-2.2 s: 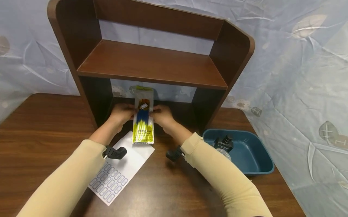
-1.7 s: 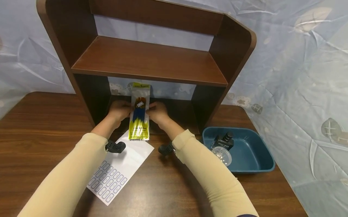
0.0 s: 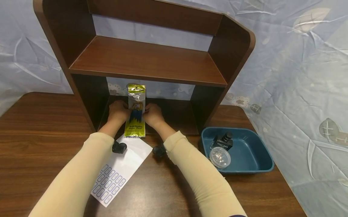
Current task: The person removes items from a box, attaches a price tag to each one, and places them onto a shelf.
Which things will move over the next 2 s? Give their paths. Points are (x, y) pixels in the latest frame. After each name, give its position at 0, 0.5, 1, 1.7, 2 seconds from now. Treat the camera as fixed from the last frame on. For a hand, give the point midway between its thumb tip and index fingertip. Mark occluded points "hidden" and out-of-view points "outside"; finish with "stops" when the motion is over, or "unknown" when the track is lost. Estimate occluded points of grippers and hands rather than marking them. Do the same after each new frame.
left hand: (129, 111) (129, 111) (128, 109) (131, 108) (141, 110)
right hand: (146, 112) (146, 112) (151, 111) (160, 120) (171, 123)

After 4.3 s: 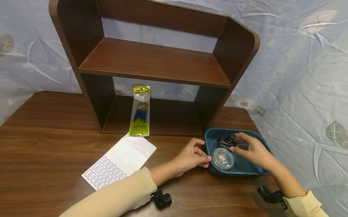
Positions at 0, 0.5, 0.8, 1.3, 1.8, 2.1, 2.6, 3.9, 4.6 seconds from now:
black glass ink bottle: (225, 143) (225, 143) (225, 143) (225, 143) (225, 143) (226, 142) (233, 137) (215, 140) (200, 148)
left hand: (207, 150) (208, 151) (208, 151) (208, 151) (208, 153) (209, 152) (208, 153) (205, 153) (174, 143)
right hand: (230, 141) (230, 147) (230, 146) (229, 145) (229, 144) (231, 143) (239, 136) (222, 140) (207, 149)

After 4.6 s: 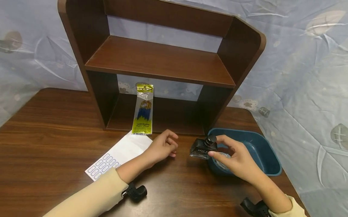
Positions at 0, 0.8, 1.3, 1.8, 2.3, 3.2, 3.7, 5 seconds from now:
white sheet of sticker labels: (121, 156) (121, 156) (121, 156) (125, 162) (125, 162) (119, 164) (113, 169) (157, 131)
black glass ink bottle: (203, 148) (182, 159) (176, 164) (174, 167) stops
left hand: (176, 142) (144, 135) (129, 131) (126, 135) (124, 139) (117, 141) (113, 144) (148, 114)
right hand: (209, 149) (186, 159) (179, 164) (177, 166) (177, 167) (177, 167) (177, 167) (181, 131)

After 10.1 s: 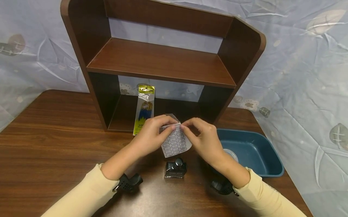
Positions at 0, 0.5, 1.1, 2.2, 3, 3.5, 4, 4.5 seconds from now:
white sheet of sticker labels: (176, 137) (175, 136) (173, 137) (170, 136) (169, 135) (157, 144) (146, 160) (138, 163)
small blue-bordered price sticker: hidden hidden (177, 125) (177, 125) (180, 128) (184, 132) (185, 138) (190, 145)
left hand: (177, 126) (176, 126) (174, 126) (174, 125) (161, 126) (142, 136) (129, 149) (118, 153)
right hand: (181, 127) (181, 127) (180, 127) (180, 128) (184, 130) (189, 135) (189, 141) (194, 147)

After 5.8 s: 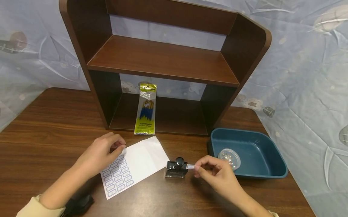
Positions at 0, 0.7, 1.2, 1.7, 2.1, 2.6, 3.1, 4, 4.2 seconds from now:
small blue-bordered price sticker: (190, 167) (180, 176) (179, 176) stops
left hand: (125, 147) (164, 156) (177, 167) (177, 169) (175, 171) stops
right hand: (195, 169) (184, 178) (183, 179) (181, 180) stops

